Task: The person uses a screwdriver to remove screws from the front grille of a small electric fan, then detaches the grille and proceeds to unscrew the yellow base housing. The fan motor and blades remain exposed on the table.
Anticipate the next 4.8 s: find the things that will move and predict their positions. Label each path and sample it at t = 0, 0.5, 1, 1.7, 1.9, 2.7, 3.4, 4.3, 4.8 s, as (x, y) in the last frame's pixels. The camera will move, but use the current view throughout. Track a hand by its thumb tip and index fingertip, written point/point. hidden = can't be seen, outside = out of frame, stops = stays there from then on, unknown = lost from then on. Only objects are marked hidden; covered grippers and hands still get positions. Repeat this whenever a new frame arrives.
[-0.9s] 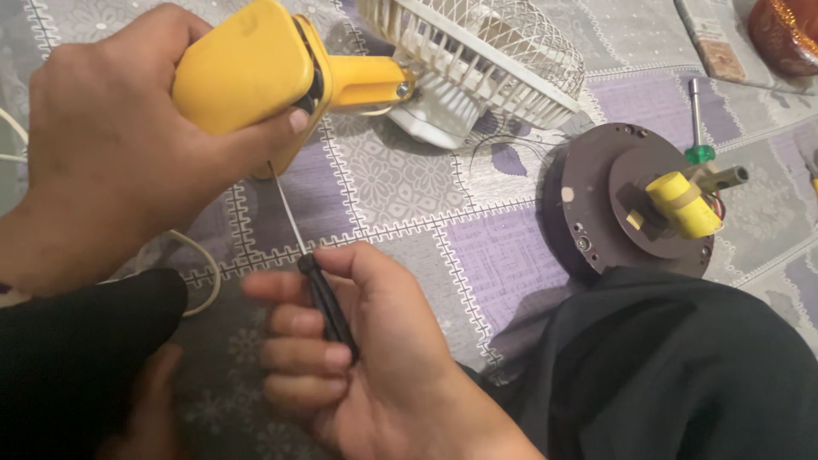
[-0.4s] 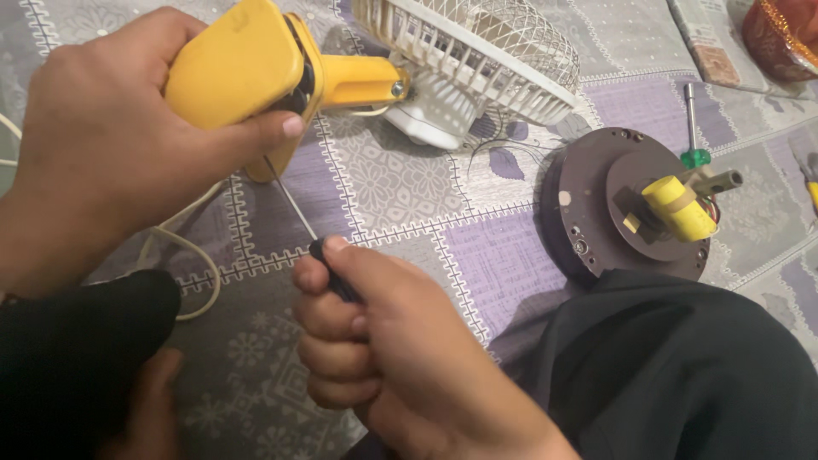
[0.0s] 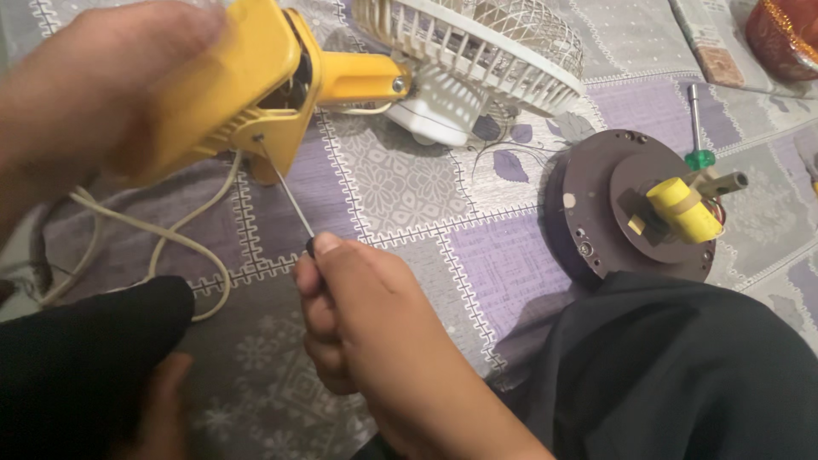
small white fan with yellow clip base: (381, 78) (386, 79) (400, 80) (387, 89) (386, 95) (413, 179) (414, 134) (405, 118) (398, 124)
black-handled screwdriver: (314, 243) (319, 245) (339, 248) (324, 268) (334, 271) (431, 246) (393, 277) (390, 273) (409, 276)
left hand: (220, 23)/(249, 62) (176, 15)/(231, 93) outside/(305, 74) (160, 27)/(266, 64) (212, 54)/(264, 104) (321, 228)/(312, 232) (336, 167)/(351, 198) (311, 142)/(331, 183) (307, 110)/(337, 188)
right hand: (325, 243)/(311, 290) (334, 240)/(316, 285) (360, 254)/(335, 295) (340, 263)/(330, 314) (348, 263)/(342, 314) (436, 281)/(437, 295) (386, 315)/(378, 216) (376, 297)/(364, 217) (391, 290)/(377, 219)

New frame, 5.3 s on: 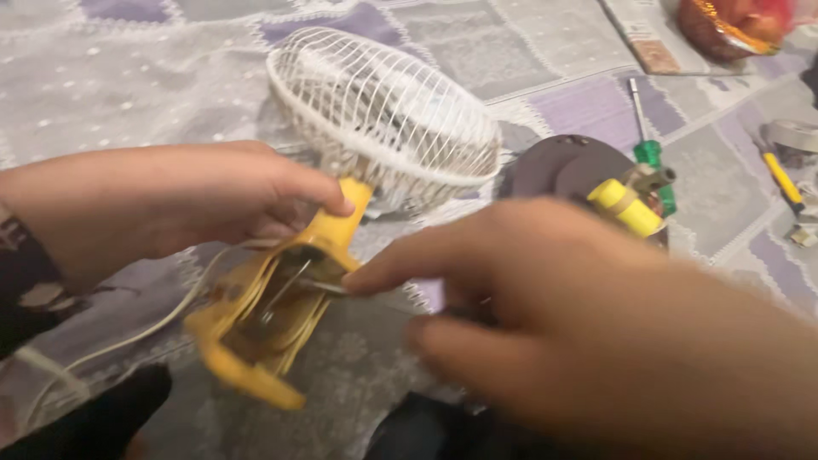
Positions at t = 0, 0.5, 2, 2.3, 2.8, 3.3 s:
small white fan with yellow clip base: (351, 189) (325, 204) (355, 192) (362, 208) (325, 189) (313, 123)
black-handled screwdriver: (415, 307) (496, 199) (515, 76) (510, 97) (461, 102) outside
left hand: (346, 203)/(331, 222) (320, 212)/(242, 183) (395, 67)/(382, 47) (404, 87)/(358, 28) (368, 56)/(312, 44) outside
right hand: (420, 327)/(366, 268) (517, 208)/(480, 217) (533, 43)/(523, 42) (531, 52)/(523, 49) (463, 58)/(459, 64) outside

